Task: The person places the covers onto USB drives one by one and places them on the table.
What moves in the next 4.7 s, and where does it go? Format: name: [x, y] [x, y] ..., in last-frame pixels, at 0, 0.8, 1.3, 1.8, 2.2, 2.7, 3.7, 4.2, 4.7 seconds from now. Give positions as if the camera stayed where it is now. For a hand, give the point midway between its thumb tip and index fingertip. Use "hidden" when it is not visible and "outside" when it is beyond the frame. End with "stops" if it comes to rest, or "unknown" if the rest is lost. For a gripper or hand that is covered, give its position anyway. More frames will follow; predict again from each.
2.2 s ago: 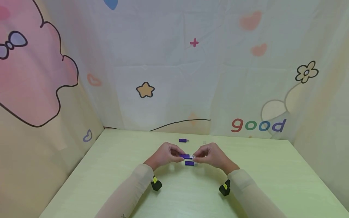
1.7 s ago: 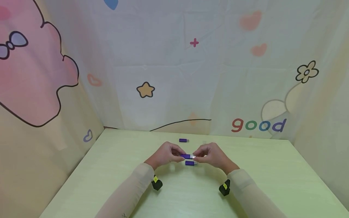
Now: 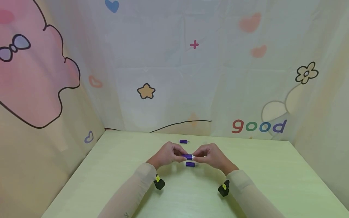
purple USB drive: [189, 157] [189, 154] [190, 151] [191, 146] [191, 147] [192, 151] stops
clear USB cap: [194, 157] [194, 154] [195, 151] [196, 147] [196, 147] [196, 151] stops
left hand: [187, 155] [189, 152] [189, 150] [190, 145] [189, 146] [189, 148] stops
right hand: [192, 155] [192, 153] [193, 150] [194, 146] [194, 146] [195, 149] stops

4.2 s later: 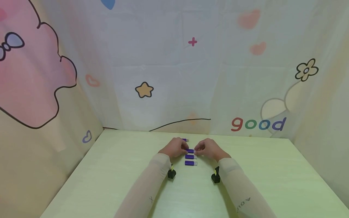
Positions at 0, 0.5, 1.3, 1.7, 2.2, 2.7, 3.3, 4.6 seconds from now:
left hand: [189, 148] [188, 148] [184, 142] [185, 139] [184, 137] [183, 137] [182, 139] [181, 141]
right hand: [194, 149] [195, 149] [198, 143] [203, 140] [202, 140] [202, 140] [202, 141] [202, 146]

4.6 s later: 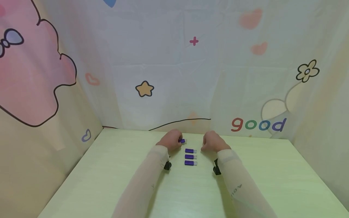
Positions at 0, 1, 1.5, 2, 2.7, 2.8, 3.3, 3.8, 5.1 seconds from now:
purple USB drive: [182, 141] [184, 145] [184, 148] [183, 148] [185, 150] [186, 150] stops
clear USB cap: [203, 144] [203, 147] [199, 149] [198, 151] [195, 151] stops
left hand: [181, 141] [184, 144] [184, 147] [183, 147] [185, 148] [185, 148] [186, 149] [186, 149] [188, 151]
right hand: [202, 146] [202, 147] [199, 148] [197, 150] [195, 150] stops

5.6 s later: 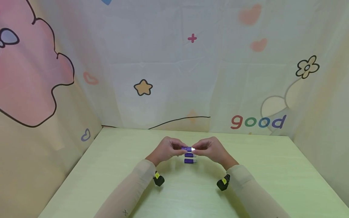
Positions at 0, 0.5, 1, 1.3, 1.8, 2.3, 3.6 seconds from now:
purple USB drive: [188, 148] [188, 145] [189, 138] [189, 137] [188, 139] [189, 141] [190, 145]
clear USB cap: [193, 149] [194, 145] [195, 138] [194, 137] [193, 139] [194, 141] [195, 145]
left hand: [188, 148] [188, 144] [188, 137] [187, 136] [186, 138] [187, 140] [187, 142]
right hand: [192, 148] [192, 143] [193, 138] [193, 136] [192, 138] [193, 140] [194, 142]

